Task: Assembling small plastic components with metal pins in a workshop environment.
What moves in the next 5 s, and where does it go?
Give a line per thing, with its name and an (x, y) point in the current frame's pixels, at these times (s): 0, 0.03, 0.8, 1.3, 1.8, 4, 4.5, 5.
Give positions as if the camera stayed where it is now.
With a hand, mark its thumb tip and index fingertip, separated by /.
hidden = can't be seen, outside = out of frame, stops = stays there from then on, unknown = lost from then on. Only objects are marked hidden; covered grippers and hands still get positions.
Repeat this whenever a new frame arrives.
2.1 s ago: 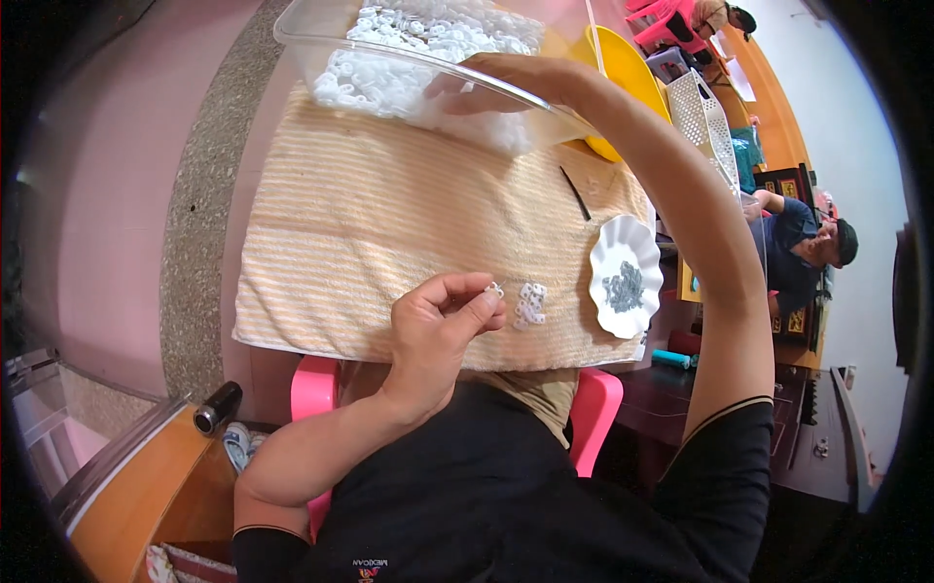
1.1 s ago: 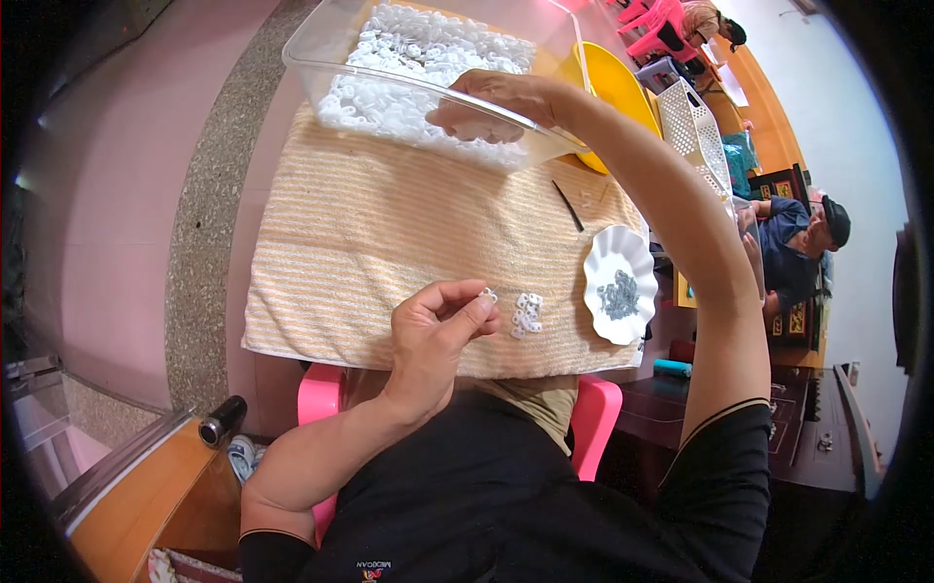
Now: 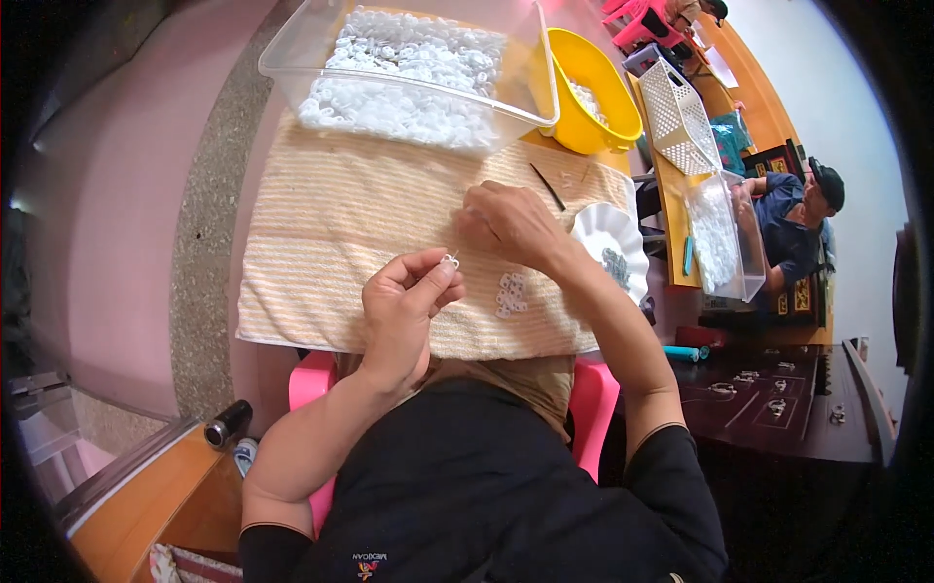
right hand: (467, 217)/(477, 208) (468, 220)/(476, 210) (505, 240)/(502, 224) (511, 255)/(508, 236) (513, 260)/(512, 246) (499, 277)/(501, 267) (507, 282)/(500, 265) (511, 269)/(507, 255)

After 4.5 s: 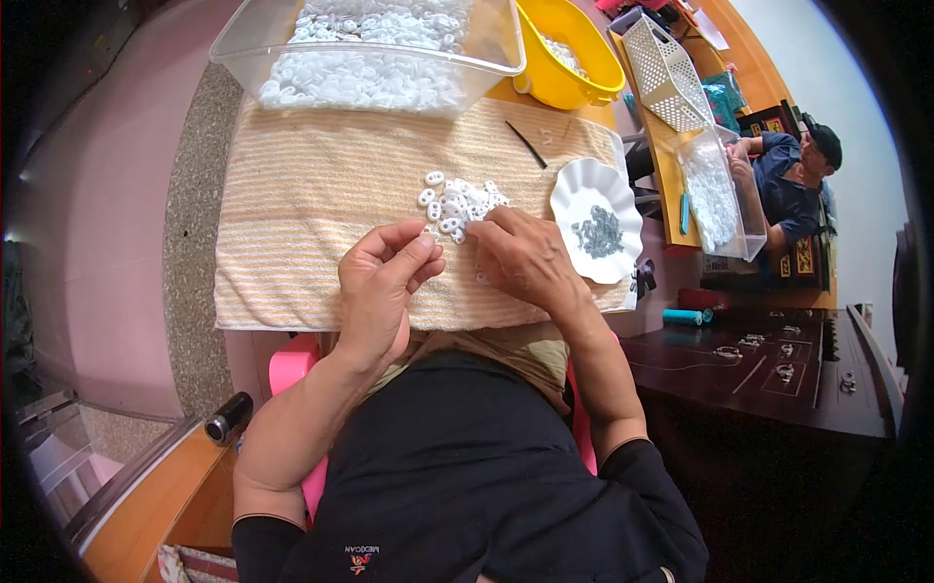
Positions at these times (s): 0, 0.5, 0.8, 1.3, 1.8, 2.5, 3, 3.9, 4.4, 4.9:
small white plastic insert: (433, 231) (436, 232) (440, 238) (445, 244) (452, 250) (455, 254) (458, 257) stops
white oval two-hole plastic shell: hidden hidden hidden (487, 224) (476, 235) (471, 243) (475, 244) (473, 251) stops
right hand: (489, 247)/(480, 229) (492, 232)/(486, 217) (489, 230)/(483, 207) (487, 238)/(481, 208) (481, 250)/(470, 220) (478, 255)/(466, 227) (482, 255)/(468, 227) (481, 262)/(464, 237) stops

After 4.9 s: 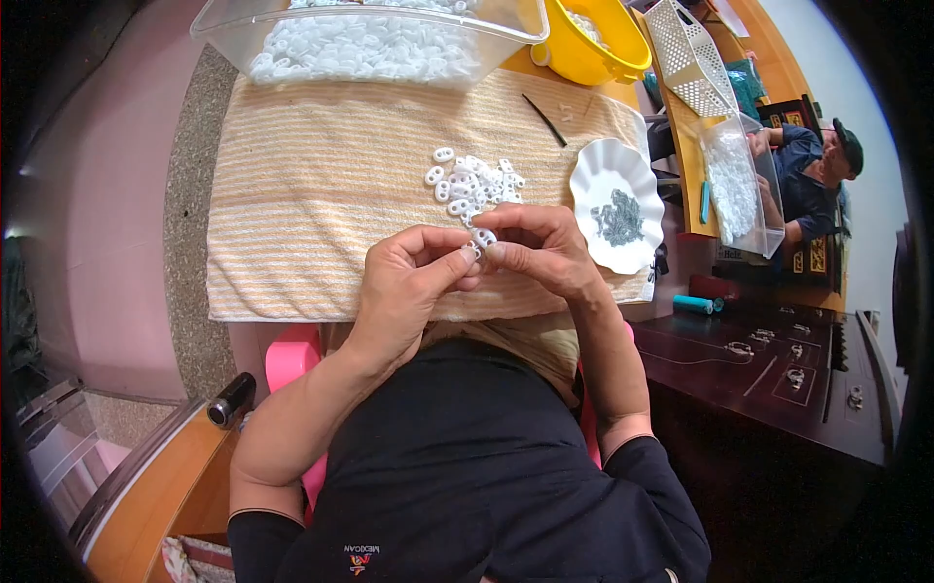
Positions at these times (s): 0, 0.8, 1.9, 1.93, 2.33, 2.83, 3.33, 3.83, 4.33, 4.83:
white oval two-hole plastic shell: (485, 239) (485, 243) (488, 242) (488, 243) (489, 249) (490, 261) (492, 256) (594, 121) hidden hidden
left hand: (471, 252)/(474, 240) (470, 249)/(475, 242) (473, 249)/(472, 239) (473, 249)/(473, 240) (477, 255)/(472, 248) (485, 265)/(473, 263) (480, 261)/(472, 259) (472, 247)/(470, 248) (455, 231)/(453, 232) (450, 227)/(447, 226)
right hand: (493, 252)/(475, 224) (492, 255)/(475, 227) (496, 254)/(479, 224) (496, 254)/(479, 224) (494, 263)/(480, 232) (498, 280)/(483, 250) (494, 279)/(488, 252) (599, 123)/(598, 113) (534, 145)/(532, 133) (515, 202)/(514, 188)

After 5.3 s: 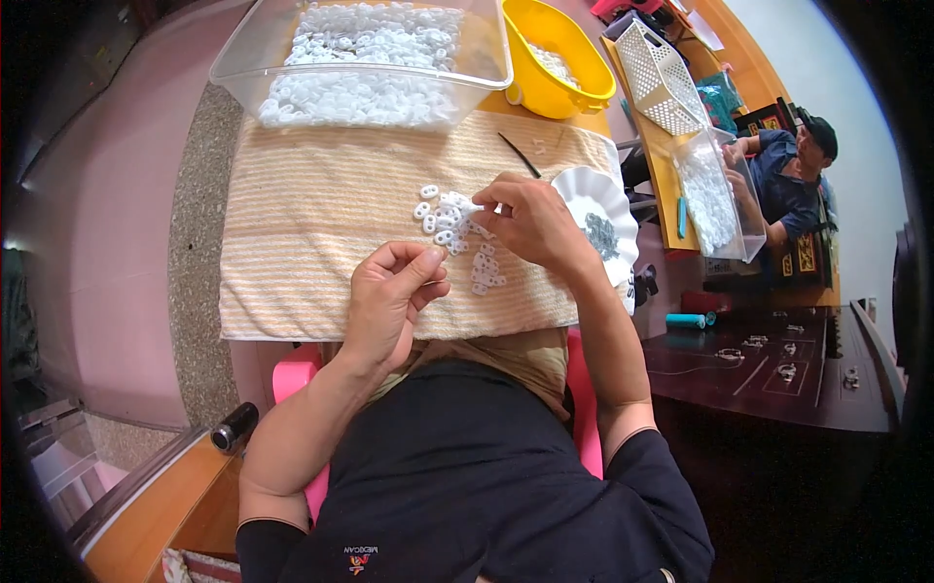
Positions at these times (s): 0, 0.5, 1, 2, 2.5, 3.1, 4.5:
small white plastic insert: hidden hidden hidden (461, 270) (459, 266) (464, 275) (476, 231)
left hand: (433, 253)/(429, 253) (433, 254)/(431, 253) (436, 254)/(434, 256) (453, 266)/(450, 261) (456, 270)/(454, 262) (460, 282)/(462, 259) (475, 238)/(475, 224)
right hand: (484, 216)/(484, 202) (490, 240)/(495, 228) (493, 240)/(494, 233) (470, 268)/(460, 257) (470, 271)/(455, 256) (482, 275)/(471, 266) (578, 229)/(573, 224)

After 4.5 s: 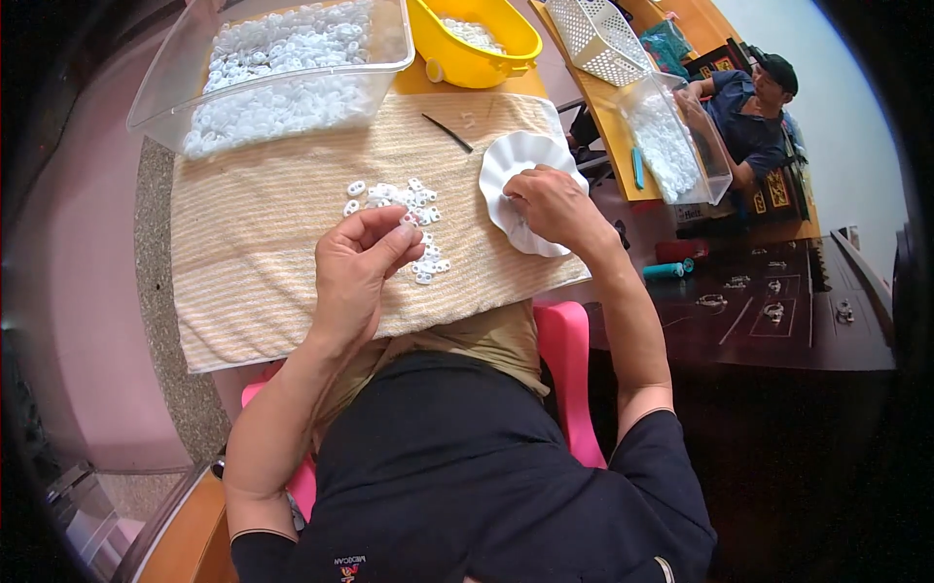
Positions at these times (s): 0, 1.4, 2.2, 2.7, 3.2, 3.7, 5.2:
small white plastic insert: (407, 220) (415, 228) (428, 238) (444, 246) (443, 262) (440, 259) (431, 244)
tiny metal pin: hidden hidden (523, 203) (452, 245) hidden hidden (440, 243)
left hand: (406, 228)/(406, 213) (411, 236)/(411, 222) (417, 244)/(419, 233) (434, 253)/(435, 245) (433, 253)/(425, 254) (431, 248)/(424, 248) (425, 250)/(426, 237)
right hand: (523, 197)/(518, 194) (532, 204)/(530, 198) (527, 207)/(529, 207) (461, 248)/(455, 247) (453, 255)/(447, 248) (447, 249)/(442, 247) (447, 242)/(443, 242)

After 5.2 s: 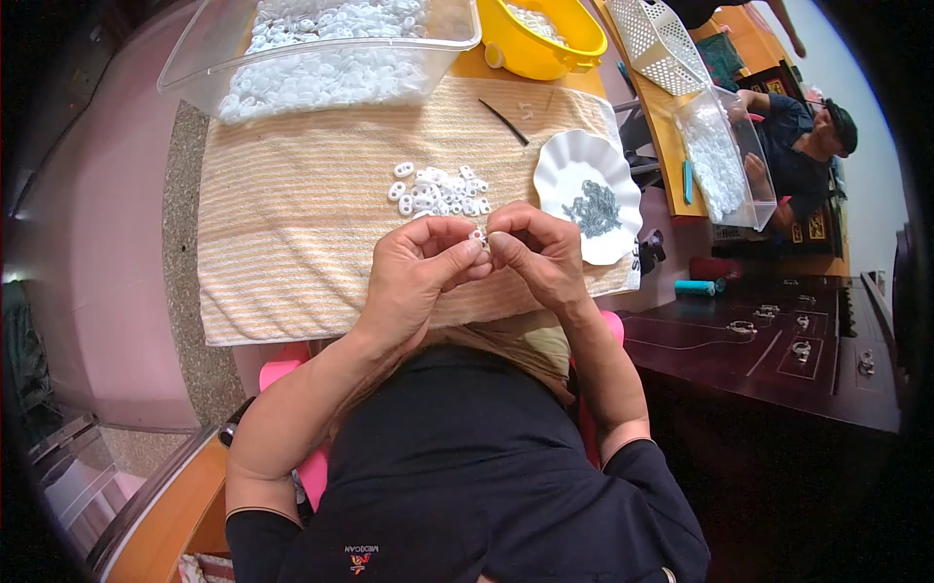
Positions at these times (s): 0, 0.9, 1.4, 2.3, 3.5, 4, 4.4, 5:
small white plastic insert: (479, 238) (481, 241) (483, 249) (462, 223) (447, 213) stops
white oval two-hole plastic shell: hidden hidden hidden hidden (447, 178) (466, 216) (467, 212) (475, 211)
left hand: (473, 244)/(474, 230) (476, 246)/(478, 235) (484, 251)/(487, 244) (456, 231)/(455, 218) (439, 221)/(440, 207) (437, 219)/(435, 206) (441, 221)/(440, 208) (444, 224)/(443, 212)
right hand: (495, 237)/(490, 236) (493, 242)/(491, 246) (494, 244)/(493, 254) (477, 179)/(476, 173) (459, 188)/(450, 176) (468, 227)/(456, 207) (470, 226)/(457, 201) (479, 218)/(469, 198)

